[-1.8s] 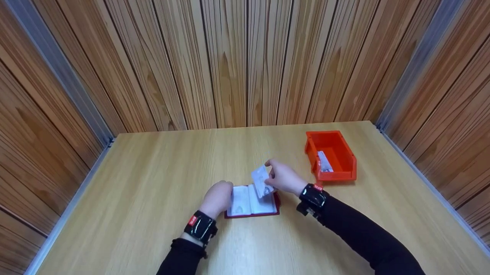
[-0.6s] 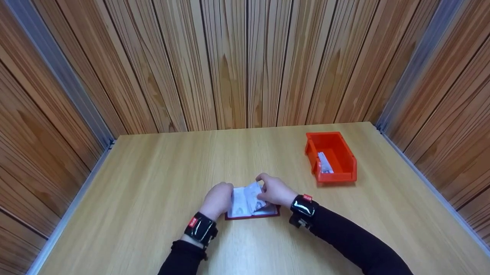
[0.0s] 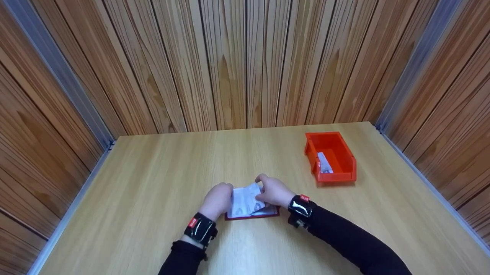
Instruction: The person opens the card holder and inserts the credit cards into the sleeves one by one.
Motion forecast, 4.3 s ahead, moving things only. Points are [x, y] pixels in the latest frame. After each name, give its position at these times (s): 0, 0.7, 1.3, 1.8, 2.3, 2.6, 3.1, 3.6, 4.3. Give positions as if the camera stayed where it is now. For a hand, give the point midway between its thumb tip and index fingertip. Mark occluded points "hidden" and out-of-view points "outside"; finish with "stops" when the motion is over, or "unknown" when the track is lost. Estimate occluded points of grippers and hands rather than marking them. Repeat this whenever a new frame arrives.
white printed credit card: [254, 199] [248, 200] [244, 202] [242, 202] stops
right hand: [259, 190] [256, 195] [251, 195] [251, 195] [250, 194] [249, 195] [252, 192] [259, 183] [268, 184]

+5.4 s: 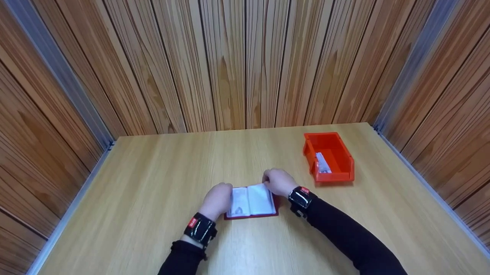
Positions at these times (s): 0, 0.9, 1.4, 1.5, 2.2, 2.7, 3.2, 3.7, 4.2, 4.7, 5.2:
right hand: [269, 184] [265, 186] [259, 189] [257, 190] [252, 195] [249, 197] [248, 197] [248, 197] [248, 197] [248, 197] [251, 193]

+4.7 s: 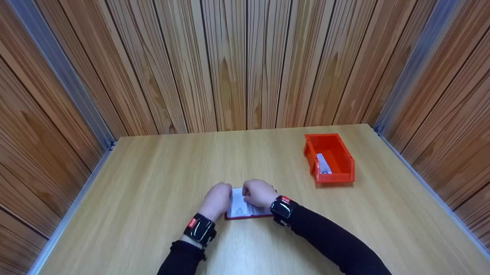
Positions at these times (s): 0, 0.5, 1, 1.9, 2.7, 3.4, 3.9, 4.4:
right hand: [249, 198] [251, 194] [280, 166] [320, 147] [323, 152] [325, 155] [325, 160] [325, 159]

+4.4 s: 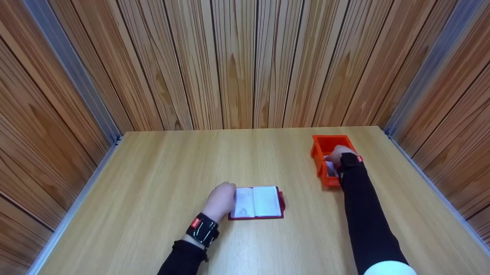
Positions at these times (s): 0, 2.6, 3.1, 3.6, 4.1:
white printed credit card: [331, 166] hidden [330, 157] [332, 151] [330, 144]

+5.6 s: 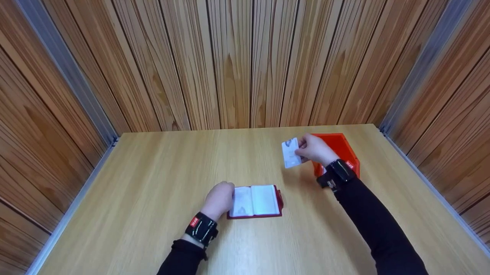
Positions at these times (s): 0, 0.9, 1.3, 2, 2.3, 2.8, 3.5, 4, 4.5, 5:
white printed credit card: [292, 153] [269, 180] [263, 190] [258, 196] [258, 197] [256, 198] [254, 199] [247, 199] [244, 201] [242, 201]
right hand: [300, 150] [278, 178] [270, 187] [264, 191] [263, 190] [262, 191] [261, 194] [255, 194] stops

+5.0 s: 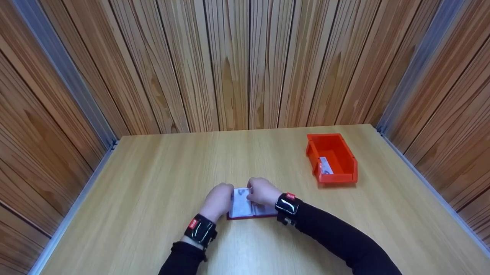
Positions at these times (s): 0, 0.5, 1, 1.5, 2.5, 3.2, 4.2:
right hand: [251, 194] [250, 194] [251, 193] [257, 185] [266, 187] [267, 187] [264, 185]

